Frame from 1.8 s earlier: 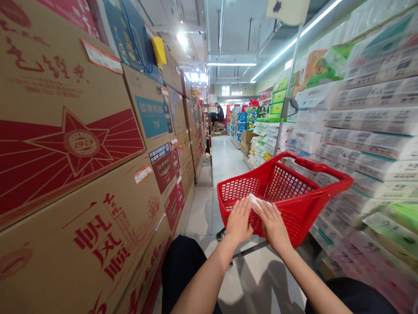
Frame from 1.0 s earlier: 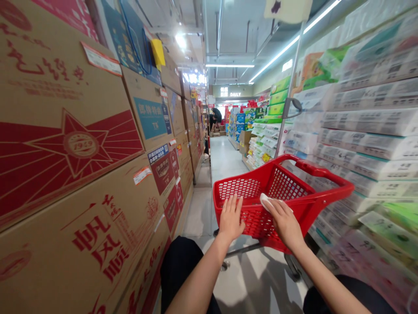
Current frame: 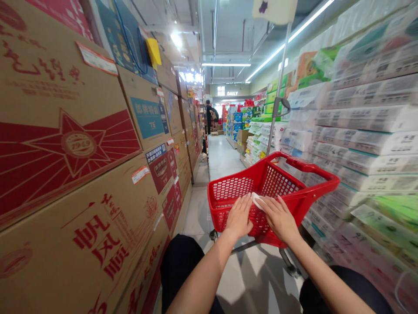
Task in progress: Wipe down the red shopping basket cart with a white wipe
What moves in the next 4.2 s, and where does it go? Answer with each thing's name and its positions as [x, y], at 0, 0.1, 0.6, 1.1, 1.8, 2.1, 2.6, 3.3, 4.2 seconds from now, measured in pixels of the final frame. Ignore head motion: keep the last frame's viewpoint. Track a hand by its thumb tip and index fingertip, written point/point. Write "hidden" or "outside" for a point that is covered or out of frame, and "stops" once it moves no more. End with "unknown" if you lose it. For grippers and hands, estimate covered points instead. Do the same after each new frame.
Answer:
white wipe: [257, 200] [266, 199] [266, 196] [286, 191] [289, 190] [271, 196] [277, 195] [265, 198] [270, 195]
left hand: [250, 222]/[254, 198] [250, 222]/[253, 199] [256, 225]/[258, 200] [259, 225]/[260, 199] [260, 225]/[261, 200] [260, 226]/[260, 200] [261, 226]/[262, 200] [263, 225]/[264, 200] [242, 222]/[247, 203]
right hand: [269, 213]/[256, 199] [279, 210]/[266, 195] [279, 215]/[267, 200] [295, 209]/[285, 192] [298, 206]/[290, 191] [283, 216]/[272, 200] [287, 211]/[279, 196] [276, 214]/[268, 199] [285, 209]/[274, 196]

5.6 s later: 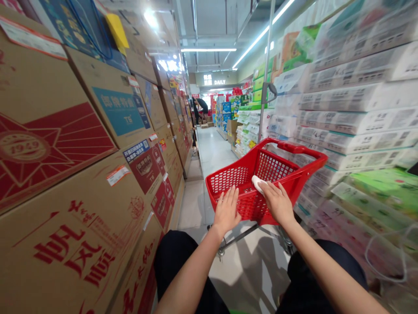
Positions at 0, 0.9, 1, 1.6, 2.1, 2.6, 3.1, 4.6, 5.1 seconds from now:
red shopping basket cart: [260, 182] [257, 179] [256, 180] [255, 180] [253, 180] [246, 178] [244, 179] [246, 179] [250, 183]
white wipe: [257, 182] [259, 178] [254, 181] [236, 197] [246, 195] [247, 201] [251, 200] [267, 203] [295, 199]
left hand: [237, 214]/[239, 190] [227, 211]/[229, 196] [228, 212]/[229, 197] [244, 218]/[239, 199] [242, 213]/[239, 194] [246, 209]/[243, 190] [232, 208]/[232, 193] [252, 203]/[253, 187] [269, 206]/[269, 189]
right hand: [269, 197]/[259, 183] [269, 194]/[260, 181] [264, 196]/[255, 183] [245, 212]/[236, 199] [261, 209]/[248, 195] [258, 216]/[245, 202] [265, 218]/[252, 202] [280, 220]/[270, 204] [304, 214]/[298, 199]

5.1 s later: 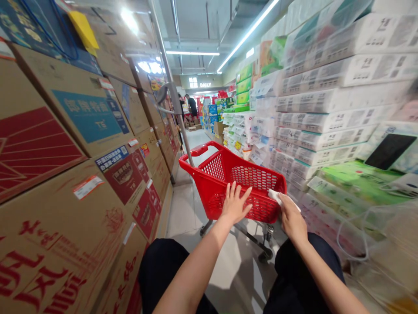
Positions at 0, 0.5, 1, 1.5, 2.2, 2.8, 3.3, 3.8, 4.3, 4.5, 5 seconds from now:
red shopping basket cart: [234, 183] [229, 186] [228, 185] [228, 188] [228, 187] [228, 189] [229, 187] [230, 185] [228, 184] [226, 183] [221, 181]
white wipe: [275, 195] [251, 189] [242, 183] [260, 183] [229, 181] [268, 187] [234, 186] [249, 188] [268, 197] [261, 201] [243, 206]
left hand: [252, 205]/[251, 188] [242, 205]/[243, 188] [235, 199]/[234, 181] [229, 203]/[231, 185] [231, 201]/[232, 181] [231, 206]/[235, 187] [227, 204]/[233, 186] [241, 208]/[243, 187] [233, 207]/[240, 189] [233, 202]/[234, 186] [231, 201]/[223, 187]
right hand: [283, 208]/[278, 195] [261, 207]/[254, 191] [250, 199]/[244, 185] [272, 201]/[264, 186] [236, 200]/[229, 186] [277, 197]/[270, 185] [244, 201]/[235, 188] [257, 203]/[250, 188] [276, 206]/[269, 193] [266, 211]/[260, 196] [258, 215]/[247, 205]

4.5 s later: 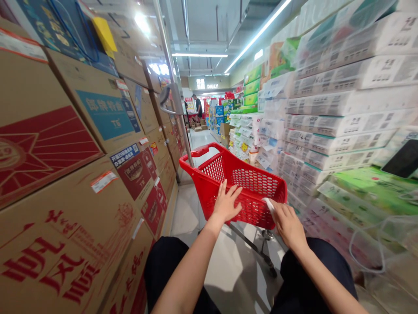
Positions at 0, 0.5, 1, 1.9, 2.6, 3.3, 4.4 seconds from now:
white wipe: [269, 204] [251, 208] [244, 206] [237, 207] [246, 198] [251, 197] [243, 205]
left hand: [240, 203]/[242, 187] [238, 202]/[230, 188] [238, 199]/[236, 188] [231, 201]/[231, 188] [232, 198]/[233, 190] [243, 213]/[245, 201] [228, 210]/[233, 205]
right hand: [275, 214]/[269, 199] [266, 218]/[255, 206] [254, 221]/[244, 206] [248, 220]/[237, 206] [259, 216]/[249, 203] [266, 207]/[257, 196] [248, 207]/[241, 200]

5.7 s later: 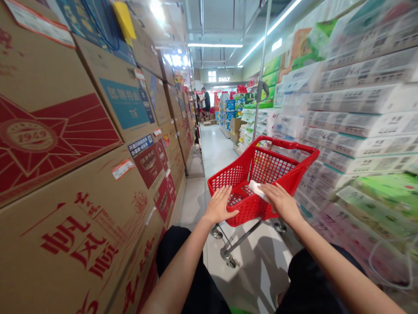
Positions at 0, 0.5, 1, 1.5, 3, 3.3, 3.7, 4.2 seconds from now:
white wipe: [256, 188] [245, 199] [251, 188] [273, 181] [264, 181] [268, 180] [265, 182] [280, 177]
left hand: [238, 212]/[231, 188] [246, 207]/[241, 184] [237, 203]/[242, 185] [234, 203]/[243, 191] [258, 205]/[257, 187] [261, 206]/[259, 186] [261, 209]/[262, 186] [263, 211]/[264, 187]
right hand: [267, 198]/[257, 188] [252, 205]/[243, 195] [262, 200]/[253, 188] [289, 193]/[277, 181] [276, 195]/[267, 183] [285, 192]/[274, 180] [282, 198]/[270, 184] [294, 191]/[282, 179]

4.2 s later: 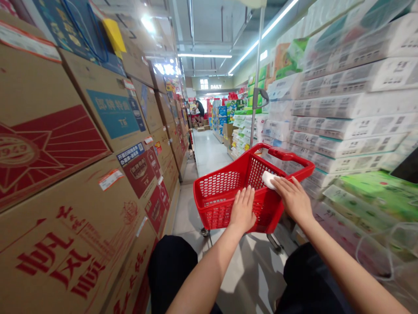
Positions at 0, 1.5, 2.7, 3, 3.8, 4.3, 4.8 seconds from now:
white wipe: [268, 180] [258, 185] [259, 181] [244, 189] [259, 184] [246, 186] [231, 189]
left hand: [254, 213]/[254, 190] [241, 220]/[244, 196] [243, 216]/[244, 192] [242, 216]/[244, 192] [243, 218]/[244, 194] [232, 213]/[235, 191] [225, 214]/[227, 193]
right hand: [282, 193]/[270, 181] [269, 194]/[262, 185] [270, 192]/[262, 182] [251, 198]/[244, 190] [268, 192]/[260, 184] [258, 196]/[248, 187] [242, 200]/[233, 192]

